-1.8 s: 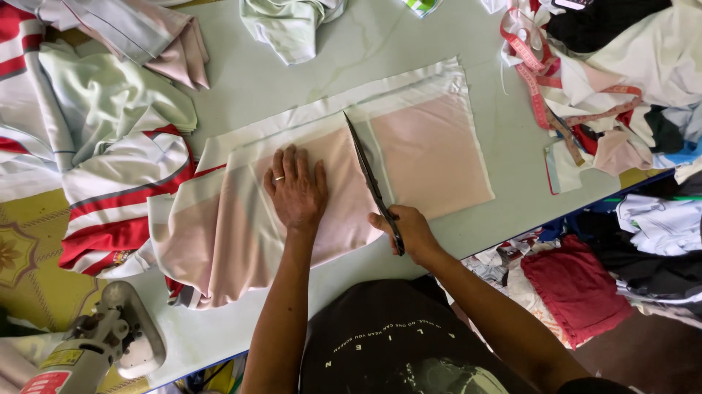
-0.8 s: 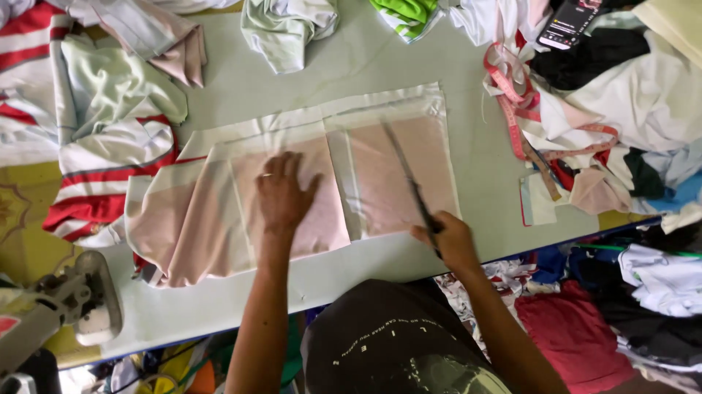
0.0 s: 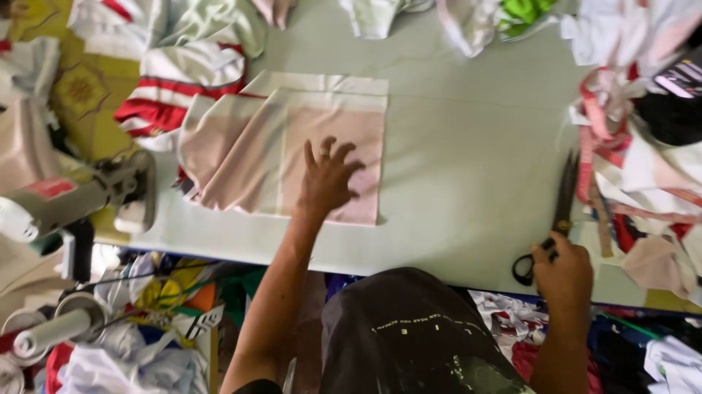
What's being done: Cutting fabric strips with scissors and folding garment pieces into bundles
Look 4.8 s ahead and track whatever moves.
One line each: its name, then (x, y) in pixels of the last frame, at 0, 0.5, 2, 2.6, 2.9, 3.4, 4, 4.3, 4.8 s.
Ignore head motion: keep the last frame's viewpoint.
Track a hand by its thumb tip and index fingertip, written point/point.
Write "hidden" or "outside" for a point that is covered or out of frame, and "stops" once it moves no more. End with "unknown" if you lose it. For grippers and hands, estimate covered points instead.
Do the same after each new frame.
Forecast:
large black tailor scissors: (560, 224) (540, 231) stops
red fabric panel with pale pink back and grey stripe: (291, 148) (376, 188) (403, 160) (380, 196) (380, 208) (380, 191) (380, 170) stops
left hand: (355, 200)/(360, 170) (403, 201)/(402, 184) (165, 195)/(166, 210) (237, 303)/(238, 283) (230, 294)/(229, 289) (267, 150)/(259, 140) (280, 109)/(273, 96) (281, 109)/(275, 94) (287, 113)/(277, 113)
right hand: (535, 248)/(553, 235) (472, 169)/(477, 162) unknown

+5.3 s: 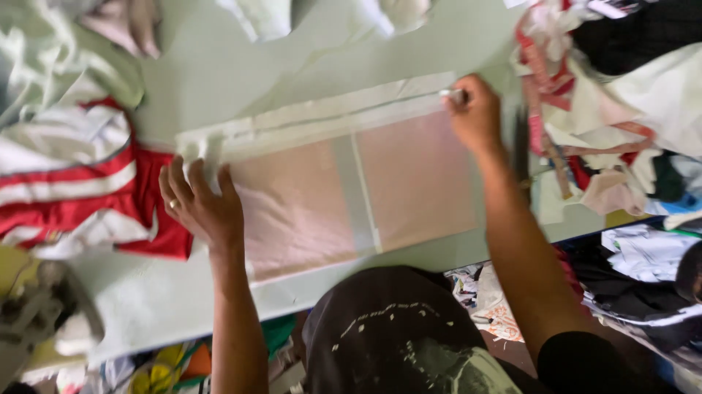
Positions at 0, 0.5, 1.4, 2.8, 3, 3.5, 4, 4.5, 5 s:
large black tailor scissors: (522, 164) (522, 164) (521, 254) (371, 315) (372, 312) (364, 303) (357, 281) (351, 254) (343, 223)
red fabric panel with pale pink back and grey stripe: (335, 181) (320, 187) stops
left hand: (227, 167)/(204, 161) (320, 193)/(294, 155) (314, 191)/(295, 159) (311, 188)/(294, 158) (311, 188)/(294, 158) (310, 188)/(293, 158) stops
right hand: (446, 98)/(454, 89) (376, 180)/(376, 158) (481, 267)/(491, 257) (358, 336)/(373, 334) (360, 335)/(375, 333) (355, 317)/(369, 321) (352, 294)/(367, 302) (345, 271)/(363, 280) (340, 241)/(355, 251)

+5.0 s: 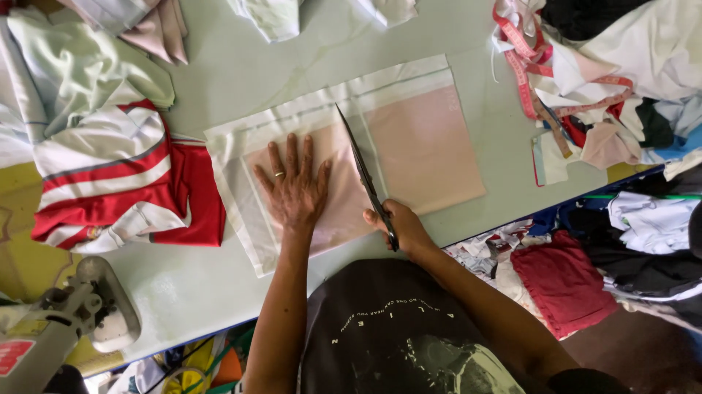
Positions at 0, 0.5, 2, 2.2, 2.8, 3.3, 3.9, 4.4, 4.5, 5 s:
large black tailor scissors: (367, 184) (358, 174) (561, 150) (562, 145) (539, 147) (515, 142) stops
red fabric panel with pale pink back and grey stripe: (324, 164) (324, 164) (324, 164) (324, 164) (324, 164) (324, 164) (324, 164) (324, 164) (324, 164) (349, 164)
pink fabric piece with white border: (386, 11) (386, 11) (386, 11) (386, 11) (386, 11) (386, 11) outside (390, 8) stops
pink fabric piece with white border: hidden hidden (413, 145) (416, 141) (419, 147) (414, 147) (414, 147) (382, 47) (351, 10) (331, 43)
left hand: (327, 162)/(308, 137) (324, 163)/(305, 137) (408, 189)/(396, 158) (409, 190)/(398, 155) (415, 191)/(399, 160) (404, 199)/(393, 168) (404, 195)/(387, 163) (361, 67)/(335, 34) (346, 100)/(331, 73) (387, 172)/(380, 133)
right hand: (363, 212)/(378, 224) (354, 194)/(372, 208) (501, 185)/(518, 164) (502, 184)/(522, 163) (514, 180)/(524, 162) (422, 31)/(428, 25) outside (438, 34)/(445, 18) (443, 72)/(449, 60) (465, 165)/(471, 156)

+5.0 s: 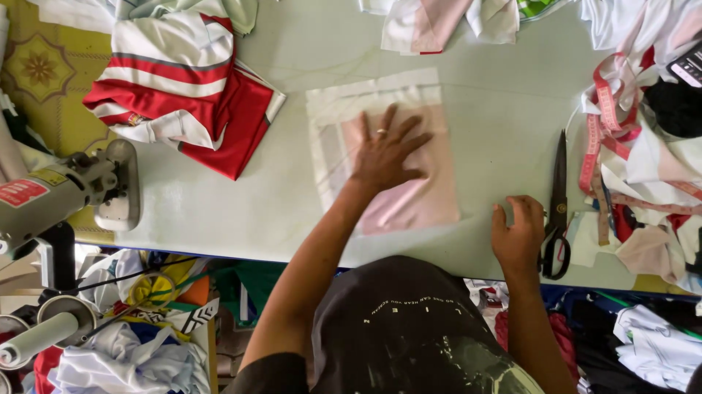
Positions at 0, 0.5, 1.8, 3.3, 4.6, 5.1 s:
large black tailor scissors: (558, 210) (565, 219) (383, 295) (361, 271) (342, 211) (339, 191)
red fabric panel with pale pink back and grey stripe: (386, 155) (404, 155) stops
left hand: (419, 178)/(429, 137) (338, 117)/(327, 105) (360, 242)/(355, 230) (352, 240)/(351, 246) (348, 240)/(344, 247) (349, 241)/(344, 247)
right hand: (497, 204)/(508, 198) (540, 251)/(558, 241) (386, 341)/(392, 331) (358, 295)/(374, 302) (350, 226)/(360, 243) (345, 205)/(356, 223)

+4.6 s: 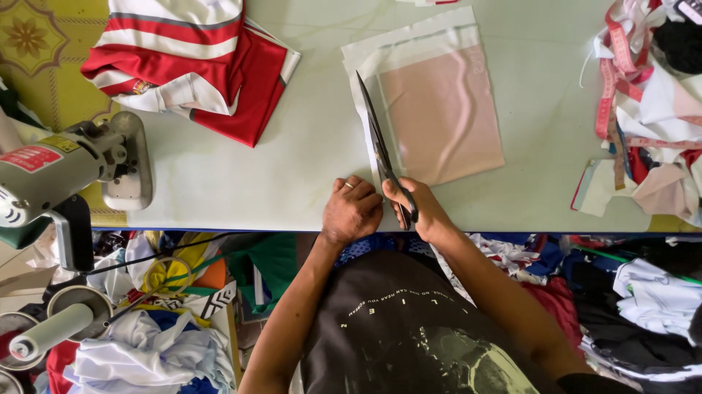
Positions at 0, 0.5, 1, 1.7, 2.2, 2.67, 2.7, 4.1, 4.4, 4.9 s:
large black tailor scissors: (383, 159) (376, 139) (373, 121) (423, 111) (570, 148) stops
red fabric panel with pale pink back and grey stripe: (430, 104) (430, 104) (430, 104) (430, 104) (430, 104) (430, 104) (430, 104) (516, 127) (497, 175) (488, 190)
narrow white fabric strip: hidden hidden (365, 133) (366, 155) (306, 174) (293, 181) stops
left hand: (379, 199)/(376, 206) (380, 200)/(376, 206) (383, 200)/(377, 207) (355, 204)/(353, 203) (296, 201)/(286, 182) (385, 175)/(377, 139) (385, 174)/(376, 139) (476, 161)/(473, 125) (456, 188)/(451, 185) (450, 229)/(446, 213)
right hand: (381, 183)/(391, 202) (375, 161)/(385, 182) (372, 141)/(382, 163) (429, 134)/(437, 153) (548, 190)/(570, 165) (462, 177)/(480, 145) (467, 169)/(483, 142) (543, 94)/(537, 94) (525, 158)/(520, 136) (472, 216)/(471, 213)

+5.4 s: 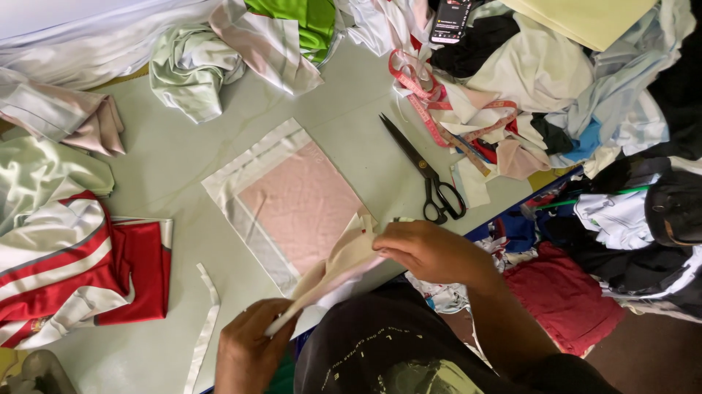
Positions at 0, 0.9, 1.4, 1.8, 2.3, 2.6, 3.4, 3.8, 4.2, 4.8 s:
red fabric panel with pale pink back and grey stripe: (338, 268) (264, 188) (285, 210) (291, 210) (290, 207) (290, 207) (281, 204) (248, 175) (210, 155) (285, 204)
left hand: (296, 317)/(295, 310) (226, 264)/(223, 258) (278, 284)/(281, 279) (280, 289)/(283, 283) (291, 288)/(289, 283) (292, 286)/(288, 280) (281, 269)/(279, 267) (192, 203)/(191, 202) (174, 219)/(166, 222) (289, 283)/(287, 283)
right hand: (385, 255)/(378, 254) (356, 164)/(351, 166) (364, 230)/(363, 230) (331, 174)/(330, 172) (321, 152)/(327, 149) (313, 156)/(321, 153) (334, 253)/(325, 237) (320, 129)/(303, 125) (316, 122)/(308, 125) (369, 221)/(364, 222)

